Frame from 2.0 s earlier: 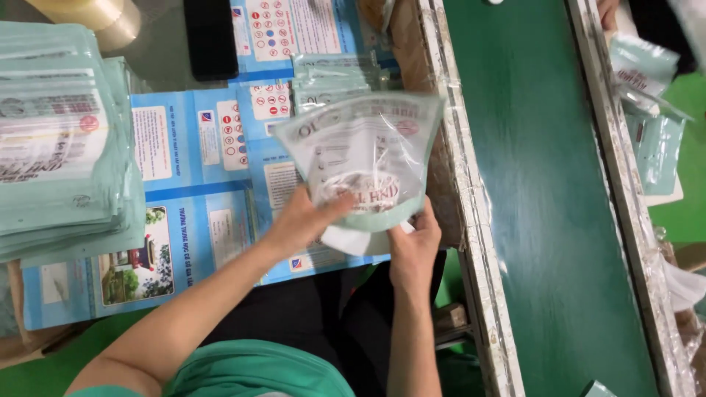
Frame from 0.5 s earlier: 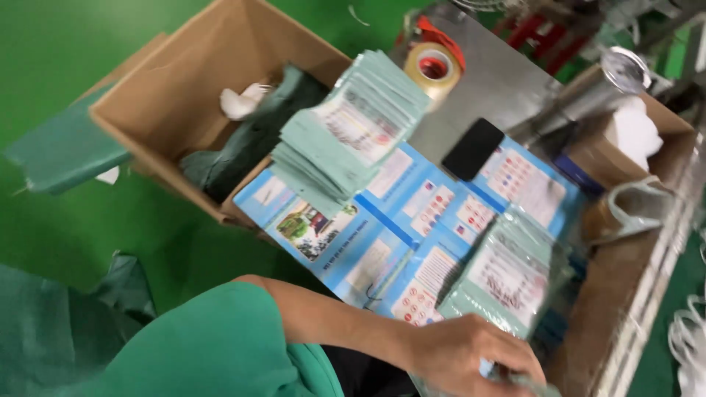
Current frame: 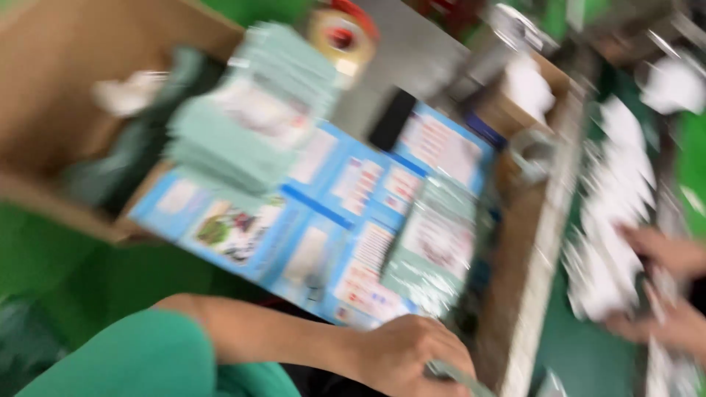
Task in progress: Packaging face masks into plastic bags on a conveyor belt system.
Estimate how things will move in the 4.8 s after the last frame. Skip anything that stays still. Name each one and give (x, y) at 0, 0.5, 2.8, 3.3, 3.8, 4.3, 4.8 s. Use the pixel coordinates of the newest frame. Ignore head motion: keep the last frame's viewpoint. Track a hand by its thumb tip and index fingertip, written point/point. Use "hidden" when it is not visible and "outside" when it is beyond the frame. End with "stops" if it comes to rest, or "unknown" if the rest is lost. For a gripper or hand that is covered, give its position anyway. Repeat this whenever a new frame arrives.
green plastic mask bag: (455, 377) outside hidden hidden hidden hidden hidden
stack of white face masks: (601, 276) (601, 276) (601, 276) (601, 276) (601, 276) (608, 164) (622, 205)
left hand: (447, 395)/(466, 385) (551, 380)/(572, 348) outside outside unknown

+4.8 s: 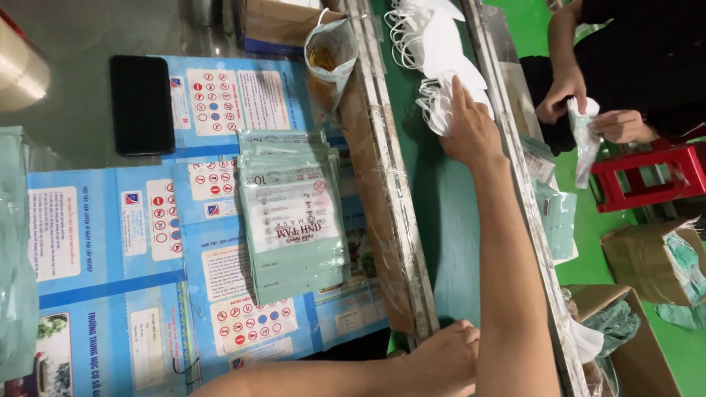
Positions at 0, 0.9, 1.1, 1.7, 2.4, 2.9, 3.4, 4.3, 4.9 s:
stack of white face masks: (450, 99) (602, 396) outside outside outside outside outside (540, 385) (372, 311)
green plastic mask bag: (292, 223) (292, 223) (292, 223) (292, 223) (292, 223) (292, 223) (292, 223) (292, 223) (311, 208)
left hand: (473, 372)/(473, 364) (534, 370)/(571, 331) (528, 358)/(550, 334) (533, 360)/(544, 337) outside/(551, 382) outside/(545, 364) outside/(549, 358) (377, 299)/(384, 296) (331, 258)/(335, 253)
right hand: (448, 135)/(459, 78) (522, 385)/(578, 378) outside outside outside outside outside (542, 396)/(554, 382) (377, 305)/(376, 297)

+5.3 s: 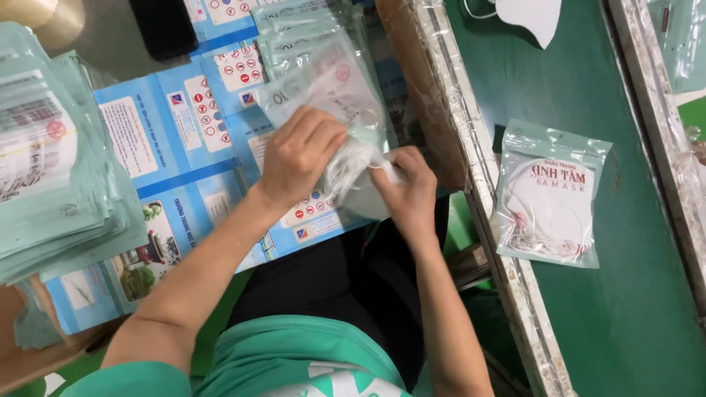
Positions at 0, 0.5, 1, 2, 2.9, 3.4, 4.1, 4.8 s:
stack of white face masks: (359, 176) (379, 161) (383, 127) hidden (442, 246) outside hidden hidden
green plastic mask bag: (325, 99) (367, 85) (364, 88) (421, 216) (427, 224) outside hidden hidden
filled bag of face masks: (548, 195) (548, 195) (548, 195) (548, 195) (548, 195) (623, 248) outside outside
stack of white face masks: (527, 17) (527, 17) (527, 17) (527, 17) (527, 17) (527, 17) (578, 62) (659, 260)
left hand: (343, 141)/(344, 135) (371, 160)/(345, 120) (382, 173)/(383, 150) (439, 228)/(449, 209) (434, 213)/(435, 216) (570, 263)/(585, 203) (540, 82)/(541, 58) (552, 161)/(597, 139)
right hand: (372, 165)/(378, 161) (400, 160)/(421, 141) (410, 177)/(403, 167) (428, 232)/(441, 219) (496, 225)/(496, 220) outside (559, 220)/(616, 180) (639, 255)/(643, 229)

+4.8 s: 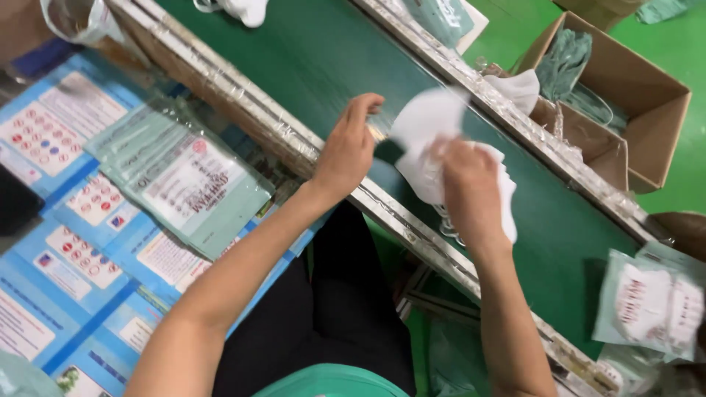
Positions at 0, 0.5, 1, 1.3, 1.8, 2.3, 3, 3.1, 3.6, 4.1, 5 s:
stack of white face masks: (458, 165) (506, 207) (511, 137) (468, 150) (422, 154) (383, 159) (210, 246) (206, 246) (196, 236) (210, 188) (266, 252)
green plastic mask bag: (193, 185) (193, 185) (193, 185) (193, 185) (193, 185) (179, 198) (167, 203) (164, 188) (179, 169) (226, 182) (281, 231)
left hand: (372, 137)/(387, 106) (450, 221)/(474, 158) (455, 152)/(461, 103) (426, 191)/(412, 94) (409, 177)/(408, 104) (211, 227)/(213, 219) (192, 220)/(188, 221) (192, 220)/(185, 223) (213, 229)/(204, 211) (289, 242)/(289, 228) (236, 216)/(236, 213)
right hand: (461, 168)/(449, 150) (543, 210)/(575, 199) (506, 171)/(575, 107) (438, 180)/(498, 109) (447, 171)/(456, 130) (438, 152)/(439, 143) (249, 220)/(251, 214) (247, 216)/(253, 203) (245, 212)/(256, 179) (283, 213)/(280, 212) (350, 190)/(346, 188)

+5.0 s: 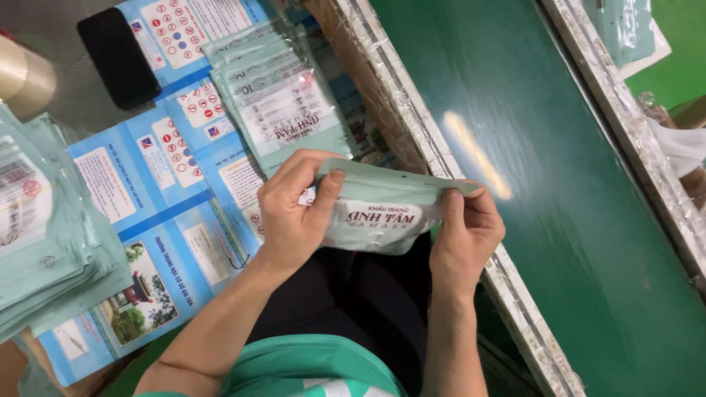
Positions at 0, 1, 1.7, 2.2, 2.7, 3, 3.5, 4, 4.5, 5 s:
green plastic mask bag: (384, 206) outside outside outside outside hidden hidden hidden hidden hidden
stack of white face masks: hidden outside (562, 176) (575, 187) (550, 185) (535, 179) (420, 175) (331, 177) (305, 192) (325, 200)
green plastic mask bag: (289, 116) (289, 116) (289, 116) (289, 116) (289, 116) (289, 116) (274, 110) (276, 121) (275, 130) (279, 141)
left hand: (344, 173)/(343, 170) (429, 8)/outside (522, 223)/(559, 104) (518, 224)/(554, 117) (503, 217)/(541, 121) (484, 201)/(495, 148) (287, 156)/(299, 145) (297, 176)/(309, 149) (295, 181)/(302, 160) (301, 169)/(299, 163)
right hand: (454, 190)/(451, 186) (629, 322)/(667, 311) (539, 208)/(592, 160) (528, 211)/(646, 166) (505, 201)/(614, 154) (545, 188)/(548, 167) (447, 174)/(451, 156) (354, 166)/(343, 160) (333, 175)/(325, 166) (337, 189)/(344, 183)

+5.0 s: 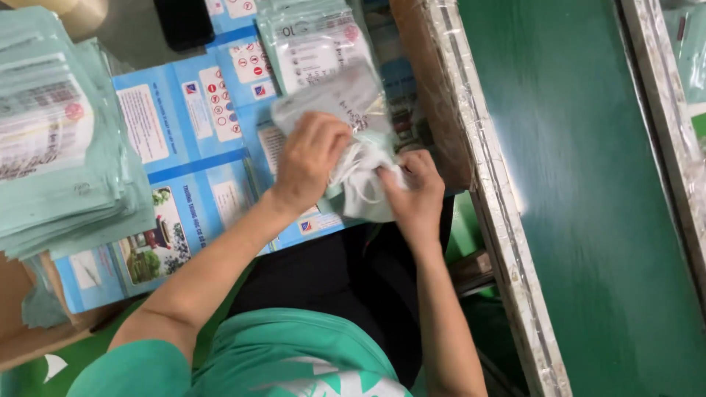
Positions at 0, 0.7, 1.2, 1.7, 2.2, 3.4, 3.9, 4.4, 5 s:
stack of white face masks: (366, 179) (379, 149) (371, 129) (394, 152) (422, 195) hidden outside stops
green plastic mask bag: (336, 110) (364, 93) (372, 80) (414, 159) (442, 197) outside outside stops
stack of white face masks: (534, 7) (534, 7) (534, 7) (534, 7) (534, 7) (534, 7) (608, 144) (656, 212) (637, 214)
left hand: (350, 143)/(350, 136) (359, 147)/(359, 135) (364, 164)/(364, 127) (424, 231)/(442, 214) (403, 168)/(413, 158) (511, 49)/outside (548, 144)/(565, 140) (550, 232)/(619, 120) (547, 238)/(621, 127)
right hand: (380, 169)/(388, 164) (410, 171)/(416, 149) (404, 187)/(401, 169) (433, 196)/(446, 177) (501, 204)/(498, 203) (591, 375)/(613, 373) (569, 217)/(635, 178) (576, 222)/(682, 183) (558, 218)/(692, 184)

